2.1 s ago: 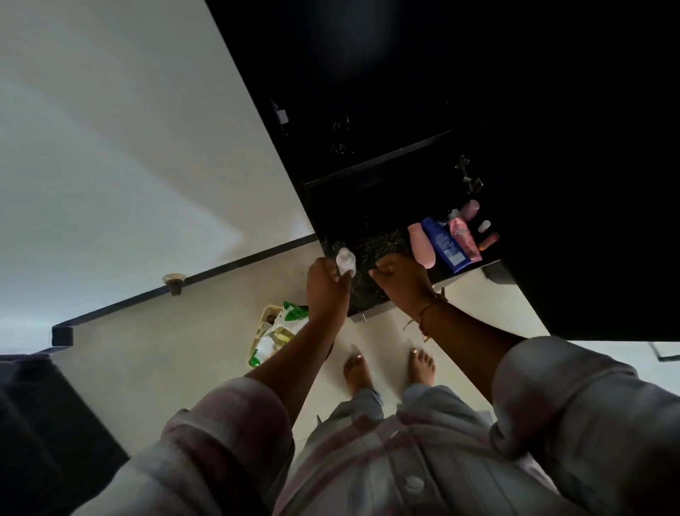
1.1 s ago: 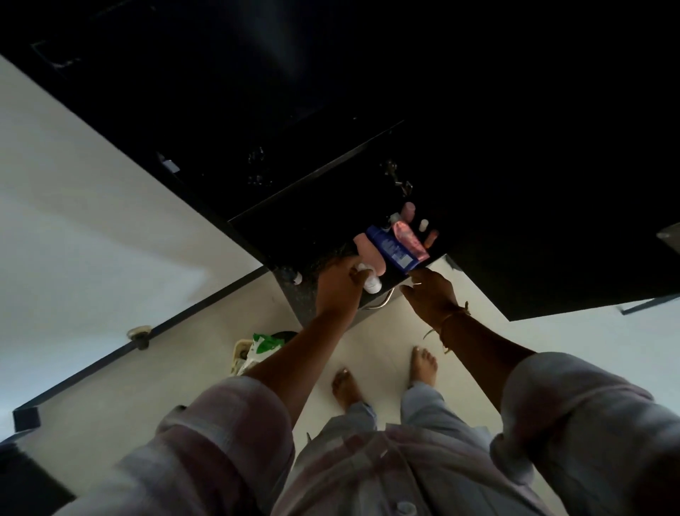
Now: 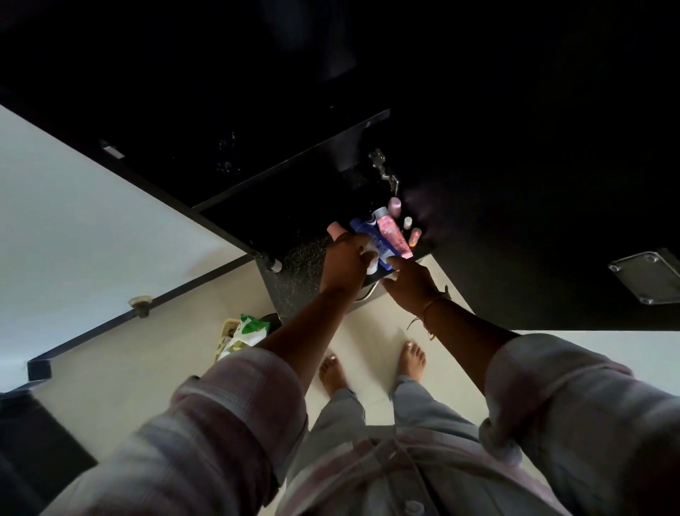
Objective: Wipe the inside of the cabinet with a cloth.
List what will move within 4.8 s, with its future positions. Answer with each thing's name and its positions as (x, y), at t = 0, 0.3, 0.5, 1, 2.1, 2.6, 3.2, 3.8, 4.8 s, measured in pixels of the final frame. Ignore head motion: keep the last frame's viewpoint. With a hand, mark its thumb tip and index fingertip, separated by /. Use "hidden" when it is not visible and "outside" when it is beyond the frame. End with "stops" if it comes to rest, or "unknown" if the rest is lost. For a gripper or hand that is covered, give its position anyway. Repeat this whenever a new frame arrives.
small dark bottle with red base: (272, 264) (272, 264) (272, 264) (273, 265) (328, 252) (333, 252) (330, 244) (330, 242) (348, 260)
left hand: (372, 251)/(370, 240) (370, 259)/(367, 243) (357, 262)/(353, 255) (271, 264)/(256, 246) (325, 252)/(320, 238) (333, 251)/(327, 238) (332, 241)/(325, 227) (331, 237)/(325, 224) (358, 263)/(350, 257)
right hand: (383, 280)/(388, 259) (380, 281)/(388, 262) (372, 285)/(387, 273) (330, 298)/(344, 290) (372, 290)/(374, 278) (397, 262)/(395, 254) (393, 262)/(388, 252) (393, 261)/(389, 249) (398, 273)/(392, 256)

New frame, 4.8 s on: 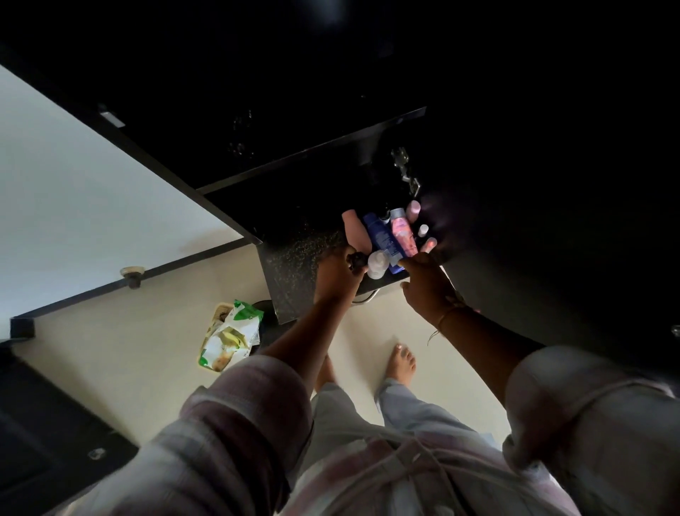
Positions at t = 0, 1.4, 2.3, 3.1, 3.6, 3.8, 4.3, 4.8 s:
white spray bottle: (377, 264) (386, 263) (392, 263) stops
small yellow cloth: (232, 338) (232, 338) (232, 338) (232, 338) (232, 338) (232, 337) (208, 357) (252, 346)
left hand: (367, 267)/(359, 260) (369, 261)/(358, 254) (314, 323)/(308, 313) (218, 368)/(220, 359) (250, 353)/(243, 342) (250, 352)/(242, 344) (198, 352)/(198, 359) (237, 353)/(238, 349)
right hand: (407, 283)/(403, 263) (382, 278)/(390, 252) (323, 315)/(325, 316) (224, 365)/(229, 349) (247, 361)/(250, 344) (252, 363)/(254, 345) (223, 359)/(228, 351) (260, 351)/(259, 332)

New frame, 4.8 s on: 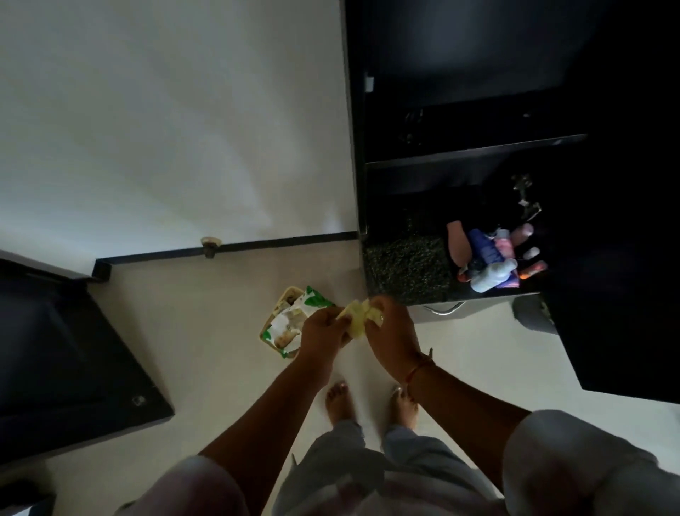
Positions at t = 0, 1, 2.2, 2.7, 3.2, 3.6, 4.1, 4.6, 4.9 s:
small yellow cloth: (359, 316) (431, 233) (440, 252) (429, 286) (457, 285) (377, 304) (386, 291) (419, 262) (371, 293)
left hand: (347, 318)/(349, 315) (385, 279)/(399, 249) (374, 269)/(396, 249) (372, 271)/(393, 252) (373, 273)/(394, 251) (371, 274)/(395, 251) (358, 274)/(383, 254) (350, 275)/(373, 252) (346, 274)/(371, 249)
right hand: (368, 322)/(369, 305) (429, 255)/(431, 237) (426, 276)/(435, 266) (421, 298)/(426, 287) (446, 301)/(448, 297) (386, 323)/(375, 306) (388, 303)/(383, 293) (415, 269)/(415, 261) (378, 313)/(367, 301)

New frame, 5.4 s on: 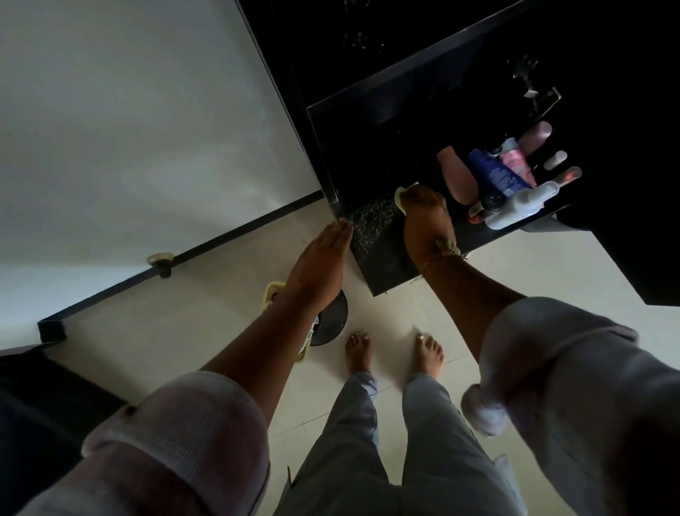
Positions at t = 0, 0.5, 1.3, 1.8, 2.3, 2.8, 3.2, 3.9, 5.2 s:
small yellow cloth: (404, 197) (365, 251) (375, 180) (373, 195) (341, 281) (344, 185) (354, 267) (375, 281) (386, 255)
left hand: (334, 256)/(345, 215) (327, 260)/(338, 218) (340, 257)/(341, 216) (327, 255)/(328, 218) (324, 259)/(324, 218) (324, 261)/(321, 224) (334, 258)/(333, 220) (341, 265)/(356, 224) (342, 267)/(358, 224)
right hand: (410, 207)/(405, 196) (370, 255)/(362, 252) (389, 185)/(376, 176) (384, 209)/(374, 201) (357, 295)/(342, 286) (351, 181)/(347, 173) (364, 270)/(352, 262) (394, 298)/(375, 284) (395, 272)/(383, 262)

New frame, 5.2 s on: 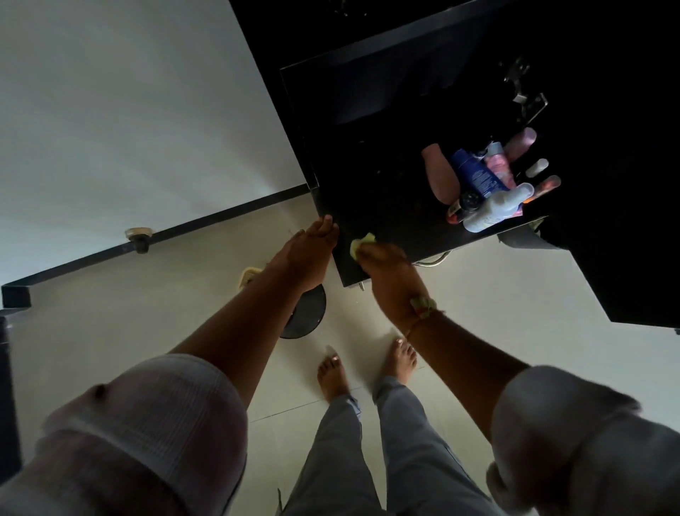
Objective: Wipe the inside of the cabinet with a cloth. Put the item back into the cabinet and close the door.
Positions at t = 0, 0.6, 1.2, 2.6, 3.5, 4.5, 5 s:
white spray bottle: (496, 209) (496, 209) (496, 209) (496, 209) (497, 208) (496, 228) (514, 7)
small dark bottle with red base: (463, 206) (463, 206) (463, 206) (463, 206) (465, 208) (453, 213) (409, 22)
small yellow cloth: (361, 246) (329, 248) (267, 329) hidden hidden (274, 309) (274, 309)
left hand: (315, 254)/(337, 212) (309, 282)/(307, 258) (252, 337)/(258, 325) (267, 333)/(259, 298) (492, 214)/(495, 176) (472, 213)/(475, 195) outside
right hand: (367, 264)/(358, 253) (330, 260)/(330, 254) (280, 327)/(272, 316) (286, 348)/(285, 311) (512, 231)/(541, 171) (526, 222)/(521, 201) outside

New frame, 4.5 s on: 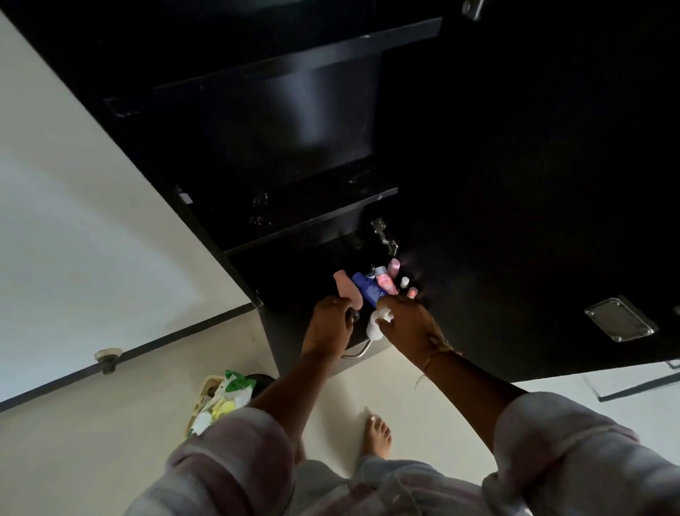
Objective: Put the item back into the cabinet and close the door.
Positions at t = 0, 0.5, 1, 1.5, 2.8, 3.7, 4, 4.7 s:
white spray bottle: (377, 325) (322, 230) (297, 174) stops
small dark bottle with red base: (352, 316) (282, 232) (249, 193) (250, 197) (243, 207) stops
peach-pink bottle: (347, 288) (347, 288) (347, 288) (347, 288) (346, 288) (325, 309) (312, 289) outside
blue lotion tube: (370, 289) (370, 289) (370, 289) (370, 289) (369, 289) (353, 308) (344, 292) outside
left hand: (353, 317)/(354, 305) (285, 228)/(275, 206) (242, 190)/(235, 173) (258, 202)/(225, 167) (355, 292)/(333, 290) (330, 318)/(319, 315) (315, 299)/(309, 301) (170, 28)/outside
right hand: (380, 321)/(378, 307) (320, 212)/(324, 195) (288, 153)/(296, 137) (286, 157)/(298, 142) (378, 309)/(380, 300) (356, 322)/(367, 312) (343, 311)/(348, 301) outside

